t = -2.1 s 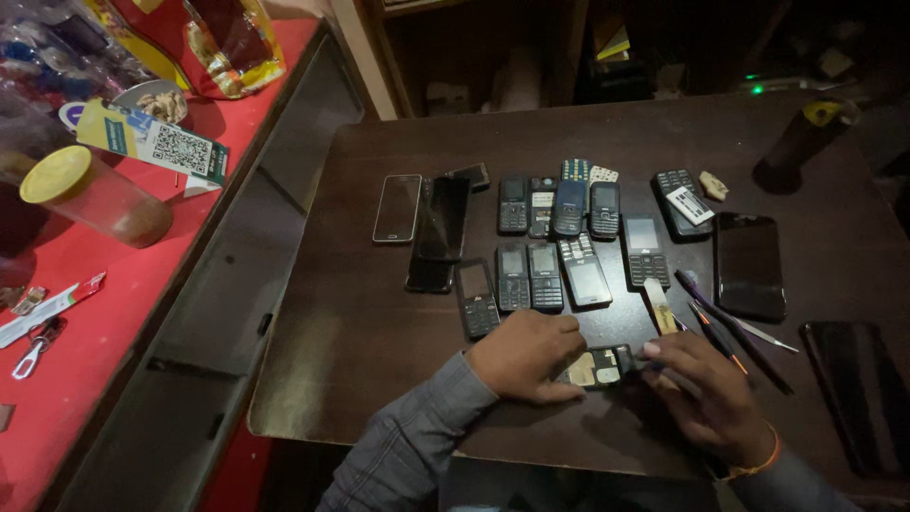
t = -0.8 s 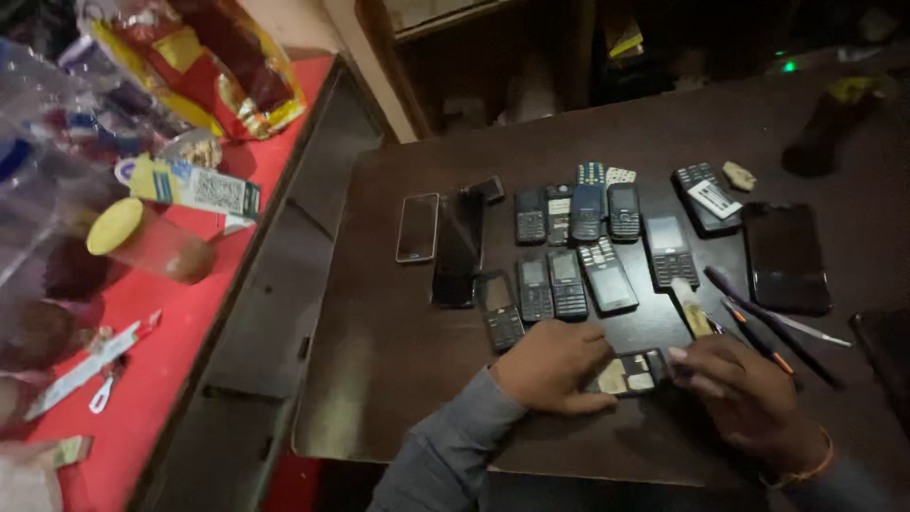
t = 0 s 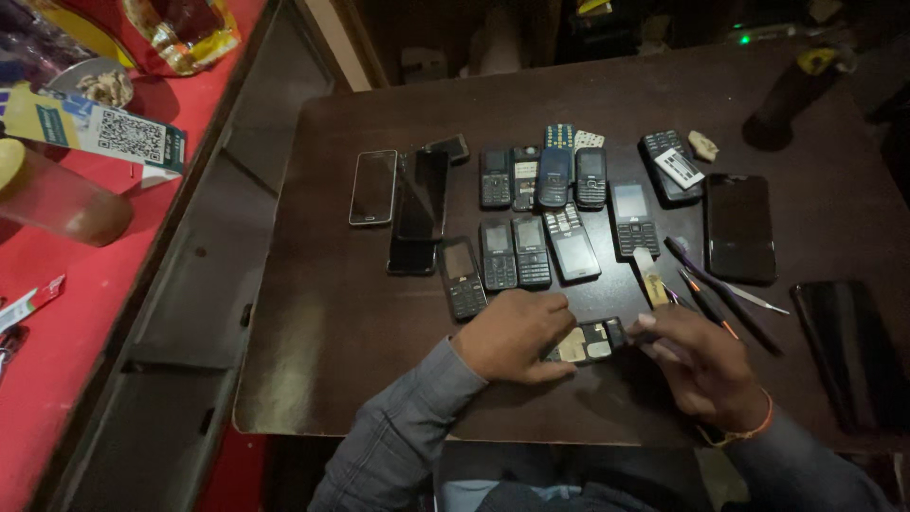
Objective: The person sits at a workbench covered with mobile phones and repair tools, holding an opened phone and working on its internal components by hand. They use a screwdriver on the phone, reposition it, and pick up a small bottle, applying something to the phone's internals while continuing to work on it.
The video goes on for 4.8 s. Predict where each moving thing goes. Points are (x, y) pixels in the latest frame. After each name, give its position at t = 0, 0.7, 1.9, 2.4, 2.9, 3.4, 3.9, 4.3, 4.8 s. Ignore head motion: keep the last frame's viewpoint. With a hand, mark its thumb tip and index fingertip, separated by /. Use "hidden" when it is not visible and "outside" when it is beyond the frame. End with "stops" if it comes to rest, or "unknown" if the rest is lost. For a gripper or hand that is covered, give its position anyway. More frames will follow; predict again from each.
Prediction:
blue screwdriver with white cap: (644, 334) (641, 333) (640, 333) (641, 330) (636, 331) (635, 331) (632, 330) (659, 327) (709, 286)
right hand: (655, 345)/(646, 318) (645, 345)/(639, 320) (651, 345)/(642, 320) (648, 345)/(645, 320) (644, 344)/(635, 323) (649, 348)/(641, 329) (640, 349)/(641, 332) (677, 335)/(672, 305) (697, 291)/(729, 259)

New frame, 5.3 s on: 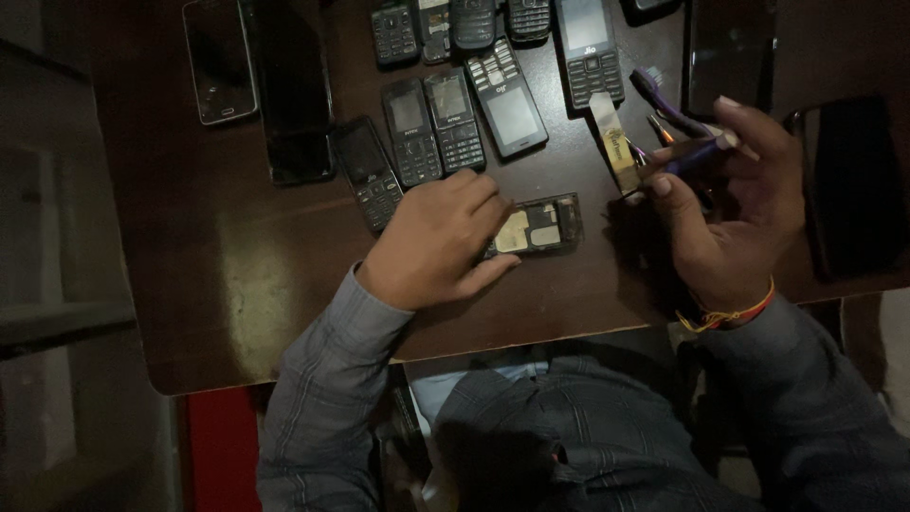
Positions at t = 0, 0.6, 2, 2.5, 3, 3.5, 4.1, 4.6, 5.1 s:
opened black keypad phone: (528, 228) (546, 231) (556, 236) (540, 234) (522, 231) (518, 231) (516, 234) stops
blue screwdriver with white cap: (688, 156) (640, 211) (668, 235) (642, 193) (718, 177) (663, 233) (629, 243) (618, 248) (578, 248)
left hand: (514, 261)/(505, 209) (534, 264)/(517, 201) (539, 274)/(534, 205) (529, 270)/(522, 203) (511, 261)/(511, 203) (509, 265)/(505, 206) (506, 266)/(499, 210) (505, 267)/(497, 210) (503, 269)/(495, 218)
right hand: (659, 170)/(720, 118) (606, 282)/(605, 175) (605, 276)/(612, 203) (616, 251)/(617, 175) (695, 193)/(691, 177) (634, 234)/(691, 212) (614, 244)/(681, 225) (607, 251)/(664, 227) (574, 258)/(586, 237)

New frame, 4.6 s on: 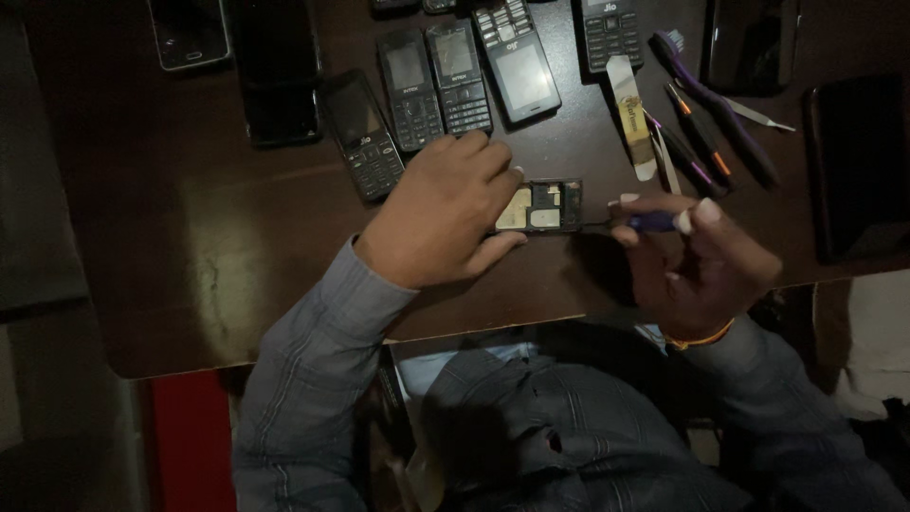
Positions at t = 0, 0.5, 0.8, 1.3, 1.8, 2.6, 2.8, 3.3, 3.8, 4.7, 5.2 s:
blue screwdriver with white cap: (648, 222) (610, 221) (614, 227) (617, 221) (613, 222) (607, 227) (597, 226) (605, 226) (610, 225) stops
right hand: (631, 226)/(710, 199) (599, 233)/(630, 207) (586, 243)/(632, 214) (604, 234)/(631, 200) (602, 233)/(640, 218) (605, 235)/(617, 221) (583, 240)/(616, 221) (590, 229)/(626, 215) (599, 229)/(636, 213) (600, 226)/(631, 202) (605, 232)/(650, 203)

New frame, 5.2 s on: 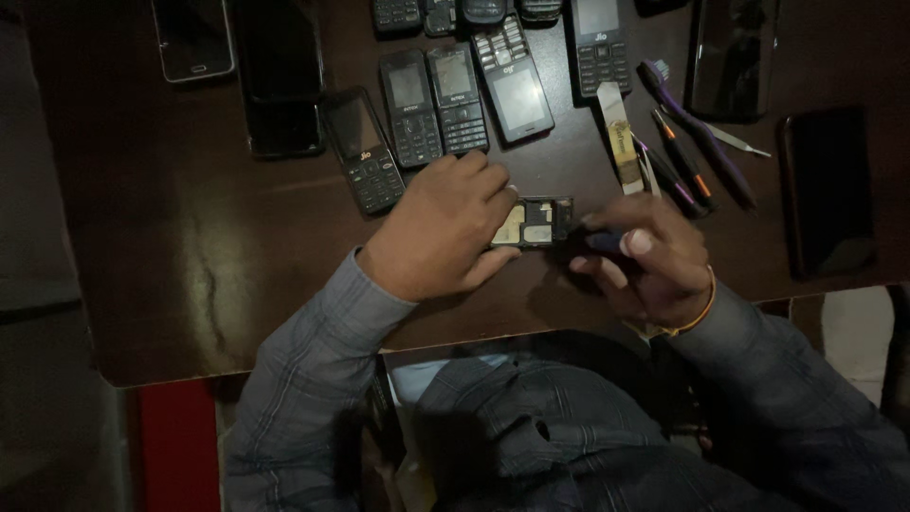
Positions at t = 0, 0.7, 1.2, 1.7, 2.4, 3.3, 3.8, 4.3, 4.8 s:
opened black keypad phone: (522, 223) (521, 222) (521, 222) (522, 222) (524, 223) (523, 221) (526, 220) (555, 215) (565, 236)
blue screwdriver with white cap: (604, 242) (606, 242) (609, 239) (614, 237) (613, 243) (604, 245) (695, 206) (664, 199) (657, 244)
left hand: (510, 259)/(505, 204) (510, 257)/(503, 202) (511, 258)/(504, 202) (510, 256)/(507, 195) (510, 256)/(506, 197) (509, 256)/(506, 196) (512, 255)/(511, 199) (545, 252)/(536, 181) (554, 269)/(552, 200)
right hand: (595, 251)/(637, 228) (597, 254)/(632, 233) (606, 239)/(637, 231) (605, 244)/(645, 229) (607, 243)/(645, 241) (600, 256)/(633, 241) (686, 201)/(755, 197) (628, 242)/(647, 168) (606, 278)/(616, 196)

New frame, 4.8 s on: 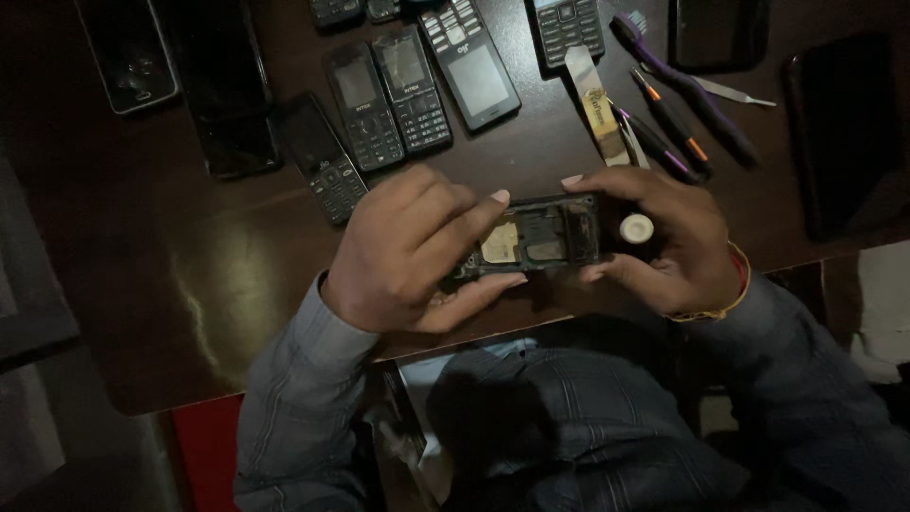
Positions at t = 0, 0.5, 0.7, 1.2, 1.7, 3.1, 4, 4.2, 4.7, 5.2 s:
opened black keypad phone: (526, 238) (528, 245) (526, 244) (525, 240) (514, 230) stops
blue screwdriver with white cap: (634, 232) (643, 240) (645, 241) (634, 232) (606, 205) (639, 116) stops
black and orange screwdriver: (670, 118) (670, 118) (670, 118) (670, 118) (670, 118) (695, 119) (717, 117) (698, 112) (686, 133) (686, 133)
black and purple screwdriver: (657, 145) (657, 145) (657, 145) (657, 145) (657, 145) (657, 145) (657, 145) (657, 145) (662, 157) (737, 253)
left hand: (515, 277)/(501, 204) (521, 285)/(498, 208) (519, 280)/(498, 210) (518, 273)/(500, 210) (508, 265)/(487, 196) (497, 263)/(482, 202) (502, 265)/(481, 209) (505, 265)/(486, 207) (503, 264)/(486, 208) (502, 266)/(477, 215)
right hand: (581, 275)/(581, 185) (585, 287)/(585, 189) (582, 284)/(582, 188) (578, 272)/(579, 183) (574, 260)/(582, 171) (690, 142)/(723, 115) (716, 144)/(738, 127) (709, 115)/(724, 98) (679, 188)/(701, 169) (739, 253)/(748, 231)

